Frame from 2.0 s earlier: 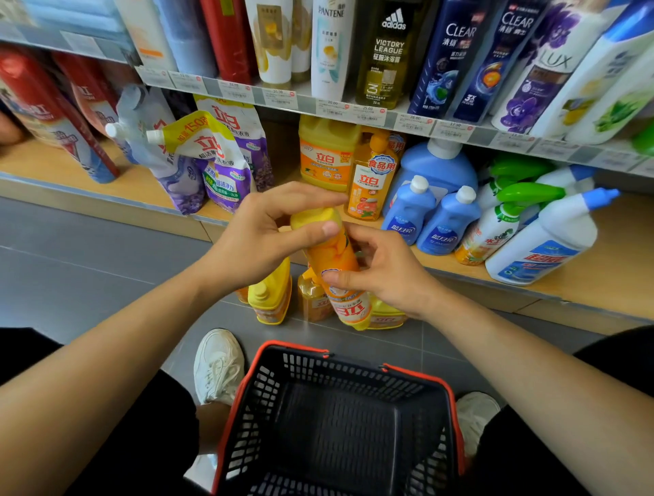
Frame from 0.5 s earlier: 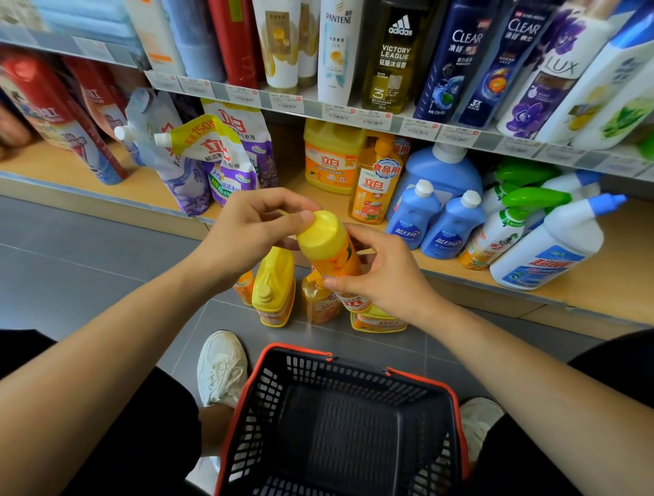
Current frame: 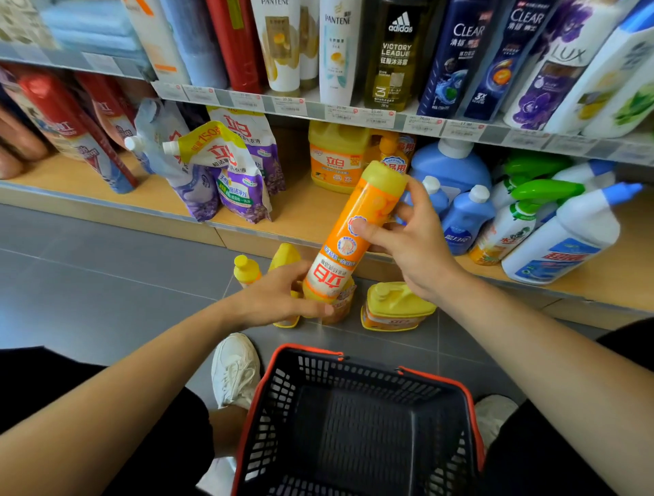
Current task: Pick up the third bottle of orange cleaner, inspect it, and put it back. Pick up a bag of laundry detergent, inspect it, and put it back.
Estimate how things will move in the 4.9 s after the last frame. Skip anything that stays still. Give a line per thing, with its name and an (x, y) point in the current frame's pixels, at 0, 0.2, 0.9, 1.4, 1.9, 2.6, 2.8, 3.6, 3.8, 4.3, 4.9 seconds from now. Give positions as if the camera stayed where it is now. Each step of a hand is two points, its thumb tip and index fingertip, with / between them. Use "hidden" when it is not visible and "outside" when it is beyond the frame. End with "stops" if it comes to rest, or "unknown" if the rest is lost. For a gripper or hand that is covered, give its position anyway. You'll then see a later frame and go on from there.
orange cleaner bottle with yellow cap: (350, 237) (349, 229) (242, 206) (261, 241) (258, 259) (249, 247) (246, 245) (258, 254) stops
purple and white detergent pouch with yellow top: (233, 174) (233, 174) (233, 174) (233, 174) (233, 174) (204, 160) (199, 160) (291, 155) (326, 174) (439, 284) (491, 290)
left hand: (331, 308)/(335, 277) (325, 290)/(320, 267) (242, 196)/(227, 193) (266, 240)/(247, 233) (266, 261)/(259, 243) (274, 254)/(256, 243) (273, 250)/(256, 240) (252, 121)/(259, 134) (301, 116)/(306, 131) (359, 203)/(353, 198) (377, 211)/(367, 217)
right hand: (353, 224)/(382, 181) (363, 213)/(396, 176) (329, 298)/(320, 272) (332, 306)/(319, 271) (330, 298)/(318, 272) (219, 148)/(231, 140) (231, 132)/(241, 143) (366, 91)/(372, 119) (398, 119)/(399, 115) (386, 192)/(388, 207) (396, 213)/(394, 226)

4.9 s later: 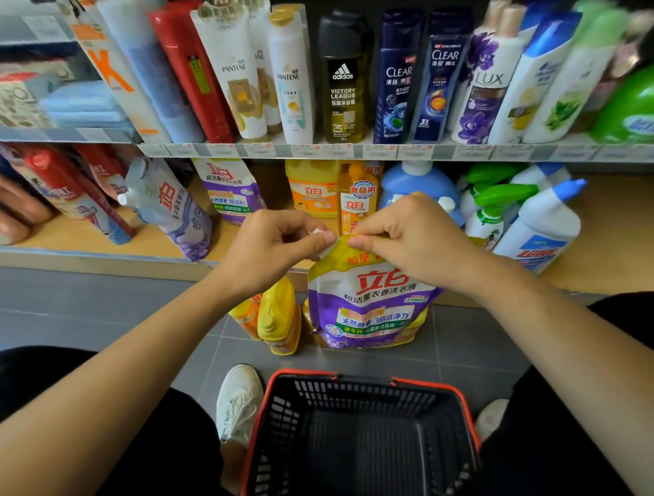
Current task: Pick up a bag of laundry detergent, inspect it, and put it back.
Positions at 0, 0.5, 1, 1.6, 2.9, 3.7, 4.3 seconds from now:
purple and white detergent pouch with yellow top: (373, 291) (368, 291) (365, 278) (379, 252) (338, 262) (345, 267) (359, 239)
left hand: (331, 235)/(328, 240) (323, 242)/(329, 228) (317, 245)/(324, 229) (308, 279)/(307, 284) (327, 200)/(327, 193) (334, 252)/(331, 243) (313, 266)/(327, 224)
right hand: (346, 235)/(352, 246) (345, 232)/(344, 238) (358, 210)/(351, 210) (394, 180)/(387, 176) (343, 213)/(331, 212) (366, 205)/(356, 215) (389, 179)/(378, 184)

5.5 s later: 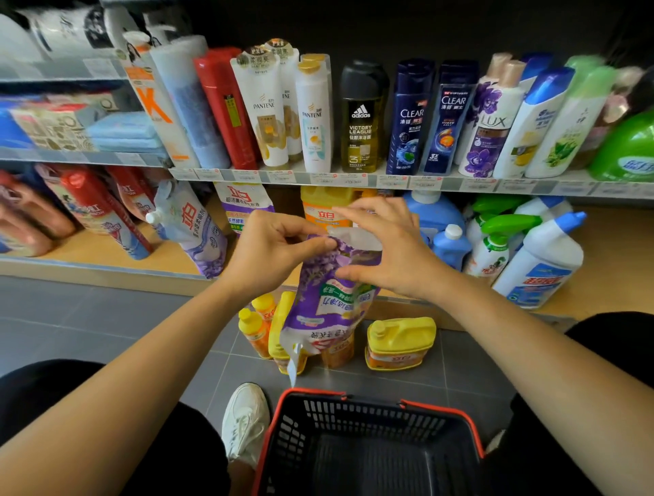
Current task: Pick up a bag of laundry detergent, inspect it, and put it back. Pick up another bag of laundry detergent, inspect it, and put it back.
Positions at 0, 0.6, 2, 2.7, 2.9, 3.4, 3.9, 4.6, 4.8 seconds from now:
purple and white detergent pouch with yellow top: (332, 295) (329, 280) (130, 280) (201, 290) (201, 294) (236, 295) stops
purple and white detergent pouch with yellow top: (245, 202) (245, 202) (242, 208) (245, 214) (261, 222) (270, 230) (298, 246) (331, 281) (361, 302)
left hand: (333, 238)/(332, 233) (307, 342)/(303, 302) (175, 256)/(172, 271) (220, 290)/(223, 290) (222, 292)/(225, 290) (242, 255)/(241, 247) (243, 222)/(240, 214) (338, 229)/(328, 221) (361, 256)/(352, 243)
right hand: (333, 274)/(333, 214) (343, 236)/(355, 224) (250, 242)/(265, 225) (268, 217)/(276, 228) (287, 233)/(295, 242) (281, 211)/(283, 219) (301, 194)/(304, 206) (373, 233)/(371, 205) (360, 258)/(360, 250)

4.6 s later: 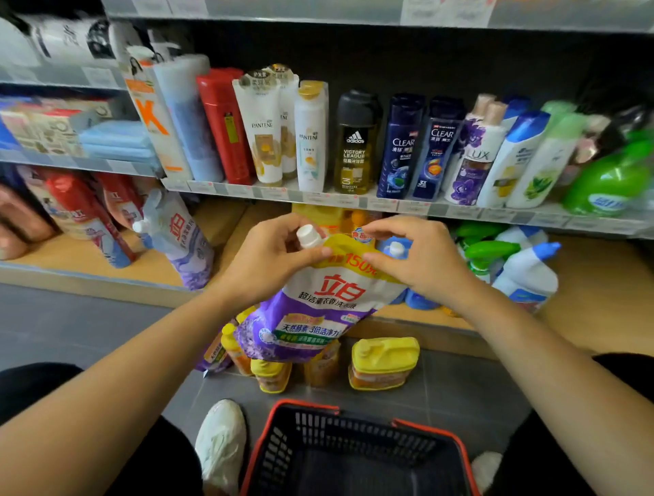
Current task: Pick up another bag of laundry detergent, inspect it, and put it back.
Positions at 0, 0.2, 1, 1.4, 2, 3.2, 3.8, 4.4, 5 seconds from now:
purple and white detergent pouch with yellow top: (322, 302) (351, 324) (392, 346) (389, 340) (389, 339) (387, 268) (342, 273) (356, 305) (365, 312)
left hand: (331, 250)/(320, 242) (352, 277)/(344, 264) (357, 284)/(348, 284) (357, 299)/(356, 282) (360, 287)/(358, 280) (305, 273)/(302, 285) (322, 225)/(324, 224) (357, 259)/(358, 254) (363, 288)/(358, 281)
right hand: (364, 255)/(363, 228) (350, 279)/(350, 271) (361, 294)/(371, 299) (363, 291)/(361, 294) (364, 289)/(363, 295) (435, 224)/(427, 225) (398, 249)/(403, 241) (364, 257)/(358, 255) (380, 247)/(370, 241)

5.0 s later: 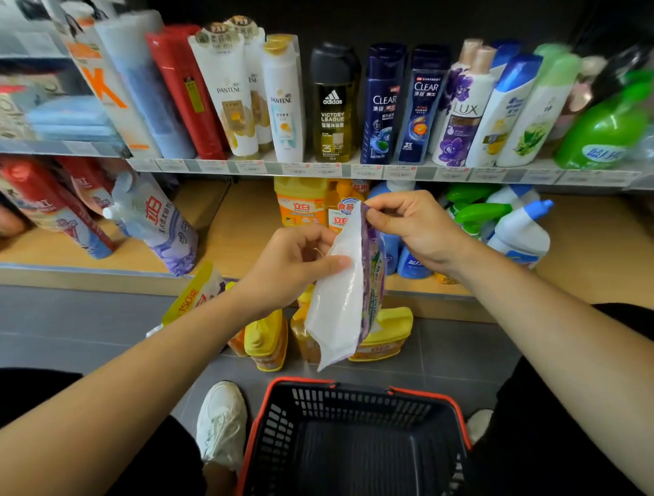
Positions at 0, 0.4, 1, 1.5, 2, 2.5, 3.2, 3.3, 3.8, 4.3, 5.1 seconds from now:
purple and white detergent pouch with yellow top: (349, 284) (359, 289) (369, 258) (366, 261) (363, 260) (361, 254) (314, 281) (302, 269) (270, 246) (326, 258) (248, 231)
left hand: (347, 260)/(342, 252) (356, 324)/(359, 253) (375, 306)/(368, 225) (347, 322)/(358, 282) (340, 319)/(338, 270) (326, 274)/(313, 231) (298, 233)/(301, 237) (283, 225)/(288, 224) (195, 207)/(199, 215) (225, 265)/(222, 273) (138, 218)/(130, 223)
right hand: (364, 215)/(352, 210) (367, 213)/(355, 208) (377, 204)/(366, 198) (385, 199)/(373, 191) (385, 196)/(373, 186) (371, 196)/(369, 190) (380, 284)/(364, 253) (384, 287)/(368, 255) (348, 234)/(352, 222) (312, 197)/(310, 180) (237, 201)/(240, 195)

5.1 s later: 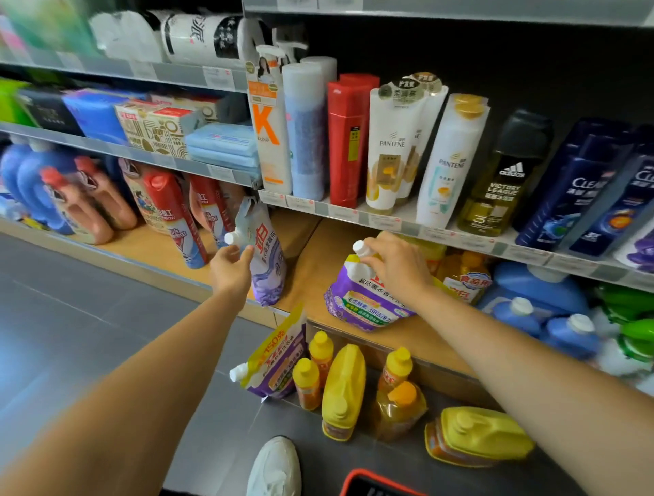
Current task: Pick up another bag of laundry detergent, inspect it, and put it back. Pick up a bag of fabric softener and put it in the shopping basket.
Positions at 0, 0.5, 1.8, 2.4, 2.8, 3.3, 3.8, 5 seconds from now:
purple and white detergent pouch with yellow top: (368, 291) (351, 285) (372, 288) stops
pale lavender fabric softener pouch: (262, 251) (259, 251) outside outside outside outside outside outside
left hand: (250, 247)/(238, 249) (239, 239)/(241, 245) (407, 397)/(403, 370) (494, 407)/(487, 397) (497, 415)/(523, 403) (487, 382)/(496, 383) (475, 421)/(502, 375) (509, 429)/(497, 415)
right hand: (361, 255)/(363, 249) (349, 270)/(350, 239) (436, 380)/(434, 398) (516, 433)/(549, 449) (532, 441)/(570, 471) (535, 444)/(572, 471) (531, 433)/(540, 445) (523, 443)/(546, 462)

